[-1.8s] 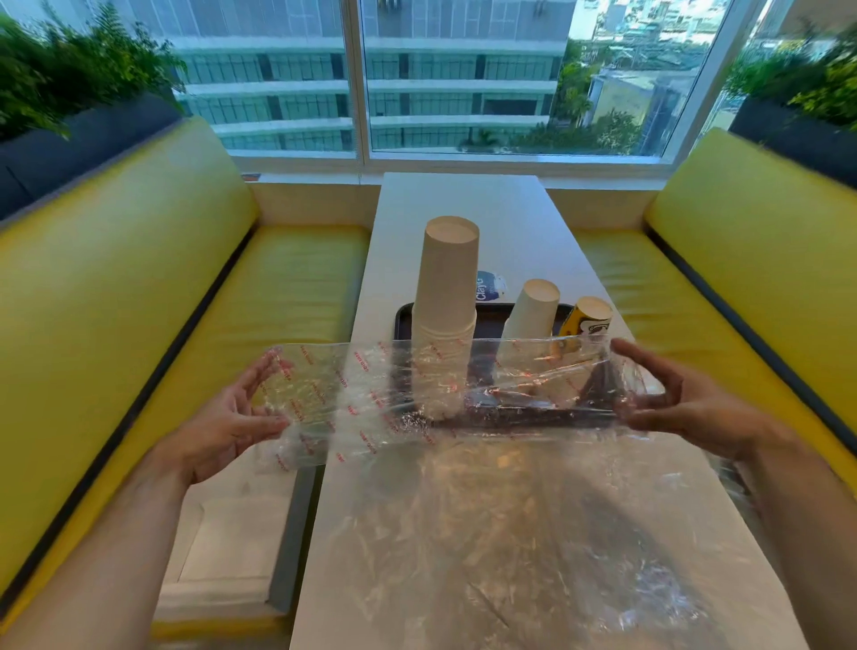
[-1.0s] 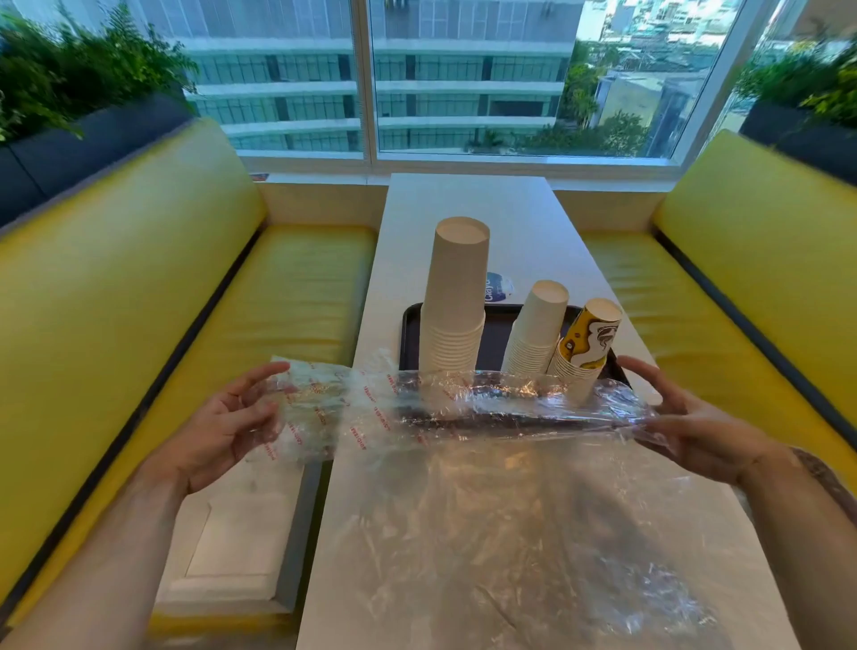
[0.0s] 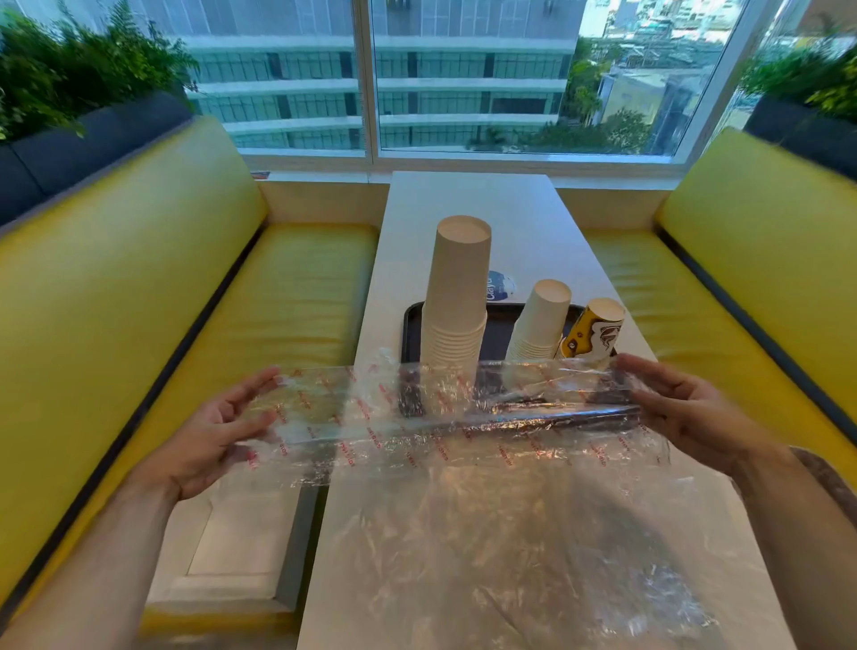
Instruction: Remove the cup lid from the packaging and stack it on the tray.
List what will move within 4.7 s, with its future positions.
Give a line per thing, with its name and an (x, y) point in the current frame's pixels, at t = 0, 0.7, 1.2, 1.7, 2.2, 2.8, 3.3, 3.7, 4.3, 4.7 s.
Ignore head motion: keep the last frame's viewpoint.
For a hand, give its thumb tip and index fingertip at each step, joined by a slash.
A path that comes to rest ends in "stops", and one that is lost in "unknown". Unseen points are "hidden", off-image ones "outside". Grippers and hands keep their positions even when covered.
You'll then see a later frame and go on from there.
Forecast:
clear plastic sleeve with red print: (453, 418) (457, 412) (450, 416) (437, 394) (423, 398) (427, 349) (404, 427) (396, 404) (447, 456) (593, 503)
left hand: (274, 419)/(284, 368) (278, 439)/(280, 386) (400, 430)/(421, 404) (399, 395)/(410, 369) (361, 386)/(379, 386) (334, 351)/(358, 361) (350, 347)/(359, 308) (370, 393)/(370, 339) (403, 479)/(404, 396) (539, 508)/(550, 444)
right hand: (635, 400)/(616, 361) (629, 412)/(608, 331) (546, 334)/(512, 251) (463, 436)/(451, 408) (462, 381)/(455, 381) (486, 329)/(446, 337) (452, 377)/(438, 317) (455, 376)/(440, 340) (493, 463)/(494, 390) (635, 511)/(629, 436)

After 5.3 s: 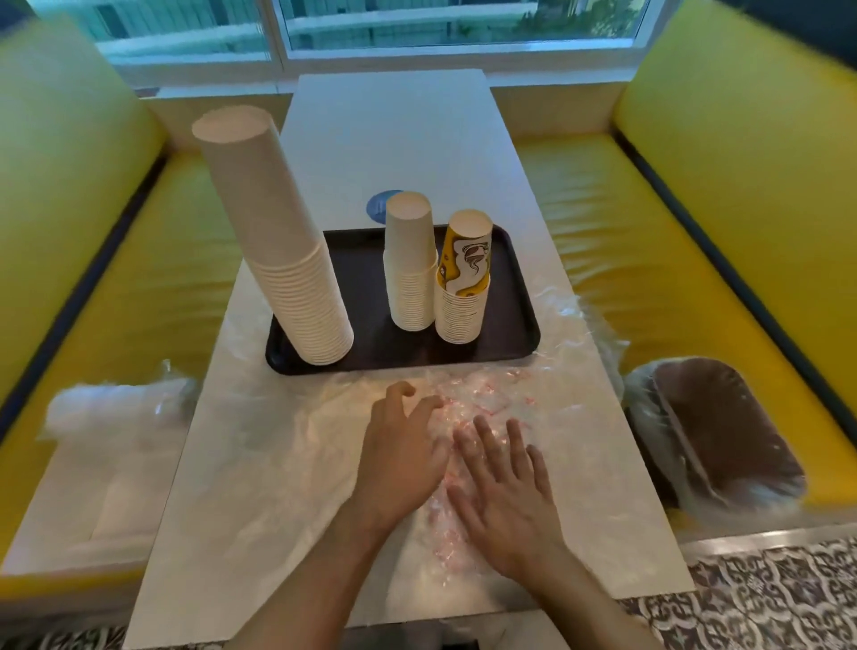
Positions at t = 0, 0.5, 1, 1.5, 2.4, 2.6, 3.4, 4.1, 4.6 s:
clear plastic sleeve with red print: (469, 456) (474, 482) (473, 481) (484, 477) (485, 447) (532, 426) stops
tall stack of large white paper cups: (281, 244) (281, 244) (281, 244) (281, 244) (281, 244) (281, 244) (280, 199) (290, 170) (294, 170)
short stack of small white paper cups: (410, 261) (410, 261) (410, 261) (410, 261) (410, 261) (410, 261) (410, 261) (403, 237) (374, 213)
left hand: (444, 432)/(443, 391) (511, 412)/(517, 379) (501, 403)/(514, 373) (511, 405)/(517, 365) (474, 386)/(484, 356) (411, 365)/(417, 347) (325, 268)/(273, 225) (328, 235)/(280, 197) (324, 269)/(283, 244)
right hand: (453, 482)/(465, 429) (464, 483)/(473, 440) (456, 518)/(470, 459) (456, 528)/(468, 468) (453, 472)/(451, 457) (421, 433)/(411, 409) (321, 338)/(328, 294) (375, 302)/(419, 286) (366, 312)/(365, 292)

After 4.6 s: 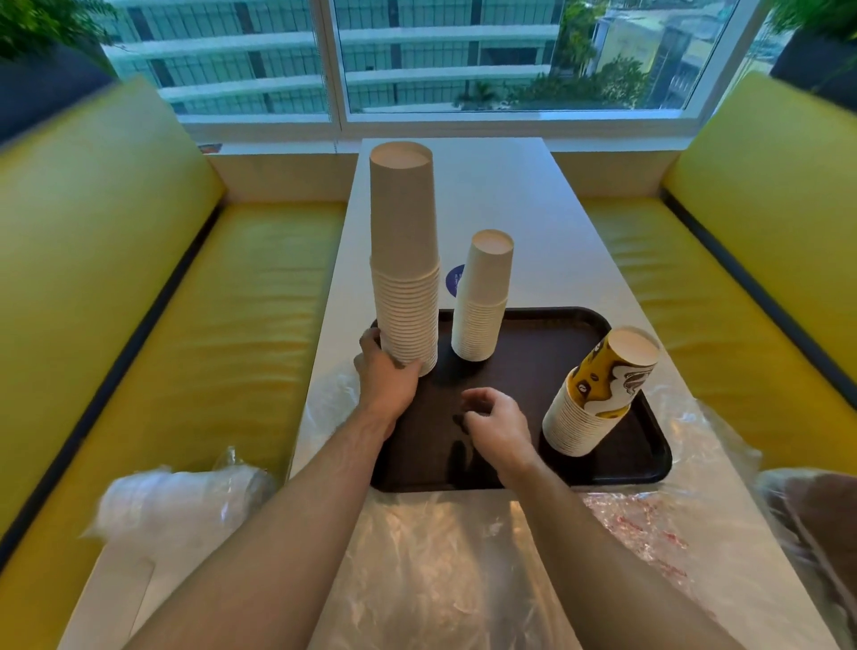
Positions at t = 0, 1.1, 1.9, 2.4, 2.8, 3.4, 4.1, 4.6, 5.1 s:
plastic-wrapped pack of white lids: (238, 496) (238, 496) (214, 494) (190, 472) (208, 493) (379, 508) (416, 509) (441, 535) (435, 560)
left hand: (422, 363)/(376, 332) (161, 584)/(157, 531) (172, 546)/(196, 483) (150, 469)/(172, 471) (189, 501)/(223, 468) (381, 556)/(354, 455) (403, 512)/(419, 464) (436, 543)/(426, 472) (458, 612)/(410, 499)
right hand: (469, 417)/(465, 390) (192, 565)/(207, 488) (209, 533)/(226, 471) (153, 517)/(202, 426) (167, 540)/(264, 425) (388, 557)/(399, 485) (467, 559)/(433, 530) (487, 464)/(488, 470) (518, 442)/(507, 408)

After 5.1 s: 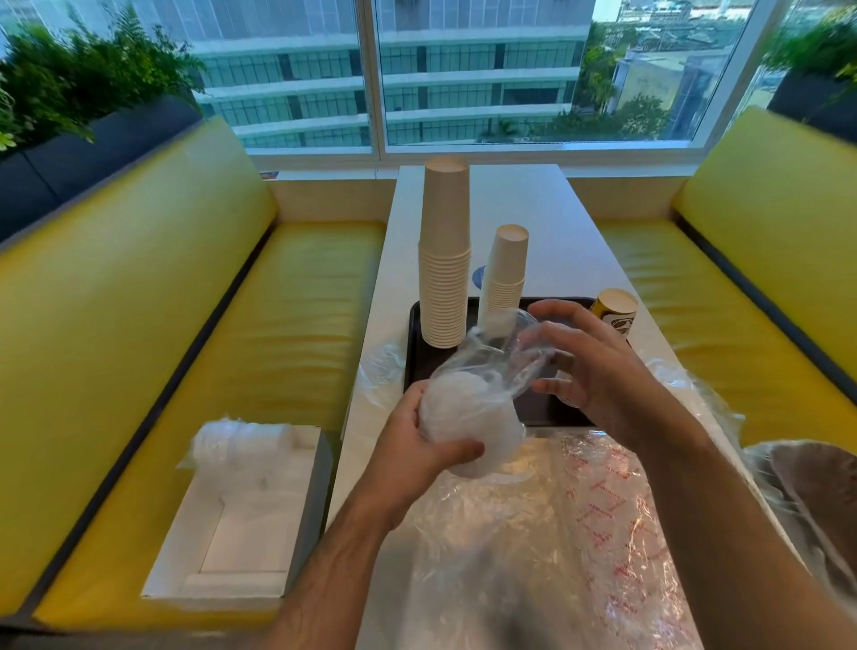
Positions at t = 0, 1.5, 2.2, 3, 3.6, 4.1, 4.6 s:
plastic-wrapped pack of white lids: (471, 418) (467, 362) (450, 353) (416, 333) (456, 350) (482, 365) (481, 369)
left hand: (487, 449)/(455, 377) (499, 389)/(458, 343) (475, 362)/(435, 334) (428, 326)/(441, 336) (486, 366)/(427, 321) (524, 417)/(465, 309) (524, 430)/(483, 314)
right hand: (527, 324)/(521, 316) (471, 394)/(479, 340) (455, 384)/(476, 321) (456, 356)/(463, 319) (511, 322)/(513, 296) (514, 334)/(517, 322) (523, 334)/(519, 312)

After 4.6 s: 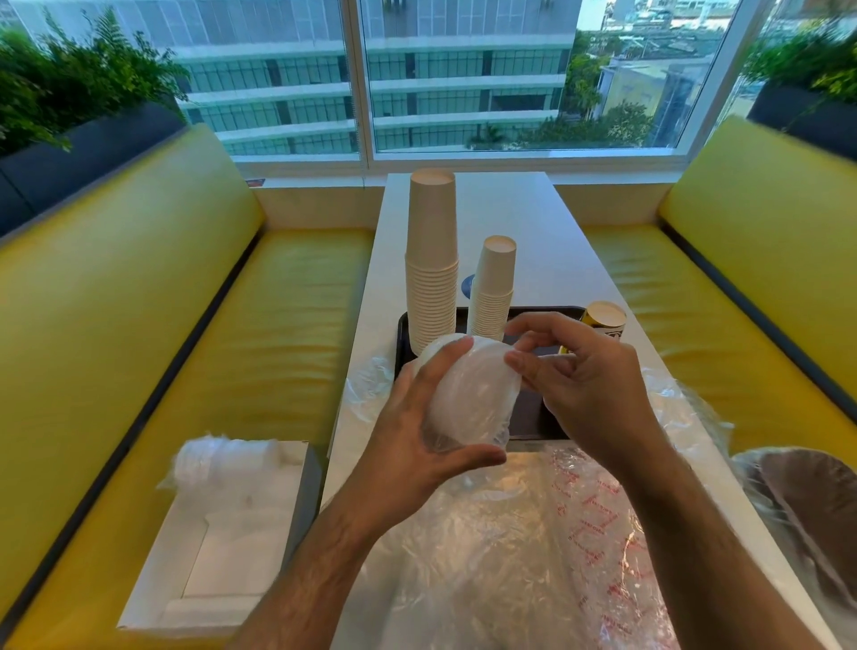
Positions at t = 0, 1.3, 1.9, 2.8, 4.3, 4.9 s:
plastic-wrapped pack of white lids: (467, 391) (323, 400) (318, 402) (336, 398) (368, 380) (370, 383)
white plastic cup lid: (479, 393) (435, 409) (422, 408) (415, 409) stops
left hand: (511, 455)/(468, 336) (332, 409)/(300, 361) (329, 411)/(296, 362) (353, 415)/(325, 354) (384, 385)/(363, 355) (401, 390)/(337, 352)
right hand: (510, 355)/(506, 331) (458, 426)/(448, 412) (425, 416)/(426, 381) (376, 340)/(375, 351) (397, 362)/(395, 371) (399, 373)/(393, 381)

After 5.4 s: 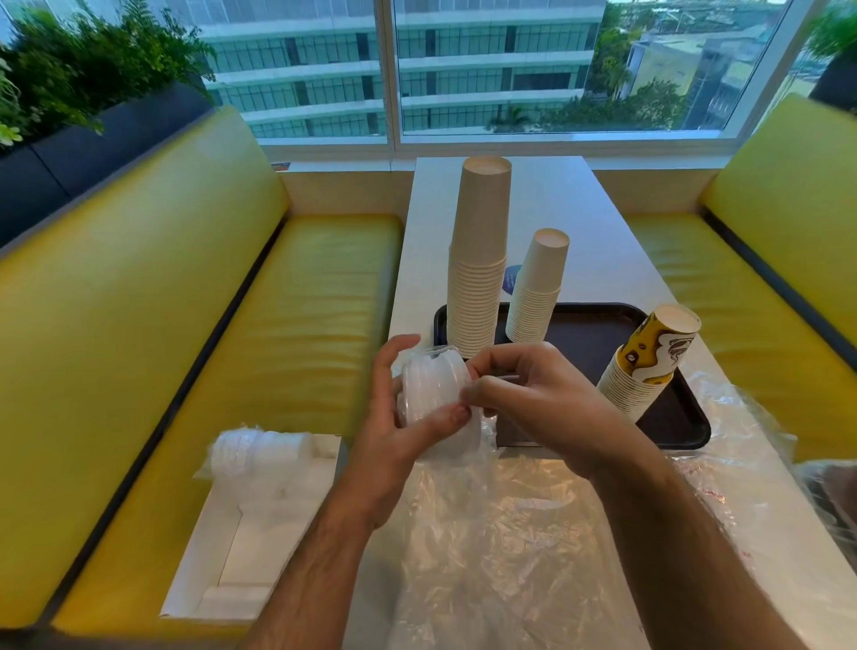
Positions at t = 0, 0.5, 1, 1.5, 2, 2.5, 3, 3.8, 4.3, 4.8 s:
plastic-wrapped pack of white lids: (437, 395) (428, 392) (403, 403) (364, 401) (350, 399) (357, 394) (374, 395) (411, 403) (406, 394) (403, 400)
white plastic cup lid: hidden (453, 383) (468, 339) (472, 396) (462, 406) stops
white plastic cup lid: hidden hidden hidden hidden hidden hidden hidden hidden (430, 389) (445, 359)
left hand: (471, 416)/(427, 341) (476, 427)/(431, 347) (450, 419)/(400, 360) (411, 417)/(367, 363) (396, 416)/(355, 363) (401, 415)/(354, 355) (426, 427)/(364, 350) (456, 439)/(411, 356) (456, 418)/(400, 347) (456, 428)/(406, 355)
right hand: (459, 387)/(450, 389) (456, 378)/(462, 377) (499, 333)/(506, 319) (478, 393)/(492, 376) (469, 405)/(484, 385) (461, 426)/(468, 386) (461, 360)/(459, 344) (435, 404)/(428, 412) (450, 363)/(443, 337) (470, 341)/(455, 316)

